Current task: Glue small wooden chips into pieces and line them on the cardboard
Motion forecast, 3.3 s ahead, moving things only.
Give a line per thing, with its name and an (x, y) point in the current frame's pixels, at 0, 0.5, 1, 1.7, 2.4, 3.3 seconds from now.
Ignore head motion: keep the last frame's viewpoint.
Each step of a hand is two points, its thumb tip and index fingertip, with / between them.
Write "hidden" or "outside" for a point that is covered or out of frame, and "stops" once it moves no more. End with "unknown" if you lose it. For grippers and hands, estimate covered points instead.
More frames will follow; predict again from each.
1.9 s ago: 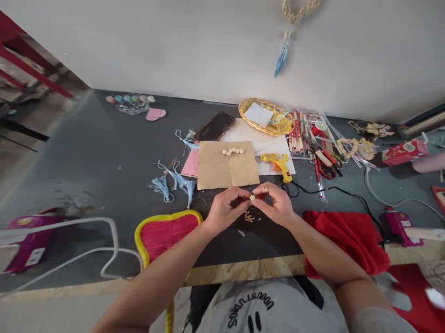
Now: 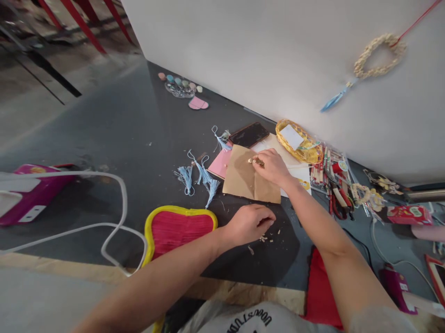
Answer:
left hand: (270, 220)/(275, 224) (271, 221)/(275, 225) (272, 221)/(277, 223) (268, 201)/(269, 195) (245, 244)/(249, 237) (226, 227)/(231, 213)
right hand: (254, 163)/(253, 161) (253, 164)/(252, 160) (283, 174)/(281, 166) (296, 228)/(300, 241) (277, 237)/(274, 234) (312, 227)/(299, 233)

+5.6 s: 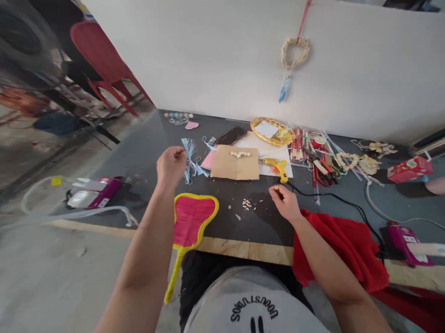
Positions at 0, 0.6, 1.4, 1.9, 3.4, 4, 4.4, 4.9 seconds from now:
yellow hot glue gun: (279, 166) (279, 166) (279, 166) (279, 166) (294, 158) (278, 185) (275, 186) (274, 186)
small wooden chip piece: hidden hidden hidden (252, 188) (248, 179) stops
left hand: (184, 156)/(185, 152) (248, 175)/(253, 168) (248, 174)/(249, 164) (253, 186)/(254, 182) (249, 180)/(249, 178) stops
right hand: (271, 191)/(270, 193) (265, 194)/(270, 202) (250, 201)/(252, 203) (254, 196)/(253, 197) (291, 169)/(292, 167) (281, 193)/(272, 194) (278, 194)/(270, 198) (277, 195)/(271, 202)

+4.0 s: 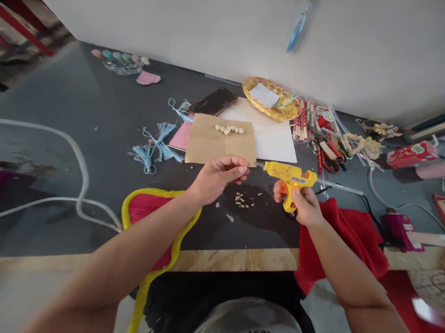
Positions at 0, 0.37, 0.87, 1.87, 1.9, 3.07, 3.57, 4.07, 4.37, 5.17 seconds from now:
yellow hot glue gun: (290, 178) (287, 180) (286, 180) (287, 180) (287, 180) (287, 181) (301, 161) (289, 158) stops
small wooden chip piece: (247, 167) (246, 166) (248, 168) (248, 168) (248, 168) (249, 170) (246, 166) (245, 165) (245, 166) (260, 181)
left hand: (249, 169)/(246, 167) (247, 169)/(246, 164) (249, 173)/(248, 166) (250, 173)/(246, 168) (250, 173)/(246, 168) (251, 174)/(247, 170) (249, 169)/(244, 165) (248, 170)/(245, 165) (248, 171)/(245, 165) (262, 187)/(259, 180)
right hand: (294, 188)/(278, 189) (290, 191)/(276, 194) (289, 192)/(278, 199) (288, 192)/(278, 202) (288, 192)/(279, 202) (288, 192)/(278, 200) (303, 161)/(299, 163) (296, 174)/(296, 166) (244, 198)/(244, 200) (266, 184)/(264, 186)

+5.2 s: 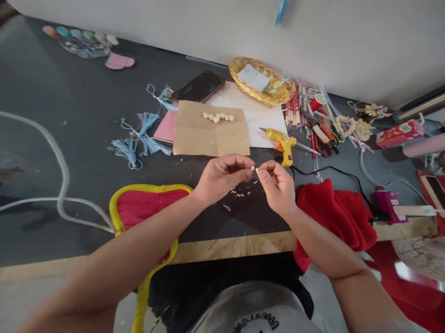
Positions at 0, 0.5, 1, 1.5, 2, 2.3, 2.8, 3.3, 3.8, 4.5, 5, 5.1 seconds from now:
small wooden chip piece: (254, 168) (254, 169) (254, 170) (254, 170) (255, 173) (255, 173) (255, 173) (246, 160) (248, 162) (254, 169) stops
left hand: (256, 173)/(253, 167) (257, 175)/(253, 171) (257, 176)/(254, 171) (256, 176)/(252, 171) (258, 177)/(254, 174) (258, 177)/(254, 173) (258, 178)/(254, 174) (250, 164)/(244, 161) (252, 166)/(246, 163) (252, 172)/(252, 170) stops
right hand: (261, 170)/(258, 173) (258, 171)/(257, 173) (258, 170)/(258, 173) (260, 175)/(258, 170) (259, 175)/(257, 173) (259, 176)/(257, 174) (258, 176)/(256, 173) (240, 194)/(241, 193) (249, 182)/(250, 184) (257, 171)/(258, 174) stops

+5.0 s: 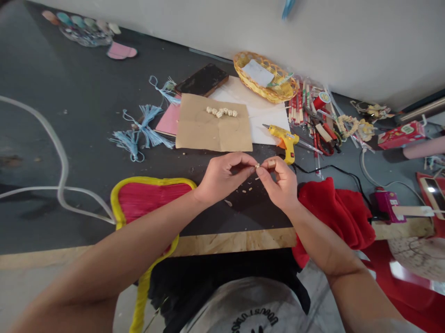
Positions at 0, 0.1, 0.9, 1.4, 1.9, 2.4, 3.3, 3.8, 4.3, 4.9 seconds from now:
left hand: (254, 169)/(256, 168) (254, 169)/(256, 168) (262, 170)/(258, 175) (261, 172)/(259, 176) stops

